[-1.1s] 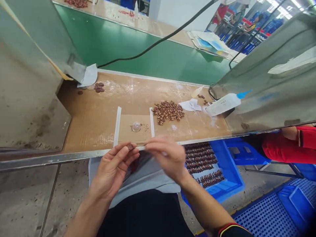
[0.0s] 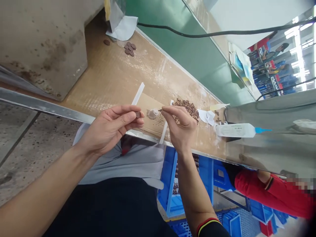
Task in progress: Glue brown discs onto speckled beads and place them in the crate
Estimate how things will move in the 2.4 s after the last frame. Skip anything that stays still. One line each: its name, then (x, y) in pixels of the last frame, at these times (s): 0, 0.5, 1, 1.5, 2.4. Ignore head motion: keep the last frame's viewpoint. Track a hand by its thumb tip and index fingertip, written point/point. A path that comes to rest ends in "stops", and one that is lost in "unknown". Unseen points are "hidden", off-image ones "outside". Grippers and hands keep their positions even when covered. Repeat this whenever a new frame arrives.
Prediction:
brown disc: (138, 115) (138, 115) (139, 115) (139, 117) (153, 130)
speckled bead: (160, 111) (157, 113) (156, 112) (163, 110) (164, 129)
left hand: (139, 115)/(140, 110) (139, 114)/(141, 110) (139, 114)/(141, 109) (141, 117)/(142, 112) (153, 129)/(152, 125)
right hand: (166, 111)/(162, 110) (164, 112)/(156, 112) (164, 112)/(156, 112) (170, 111)/(165, 110) (169, 129)/(169, 126)

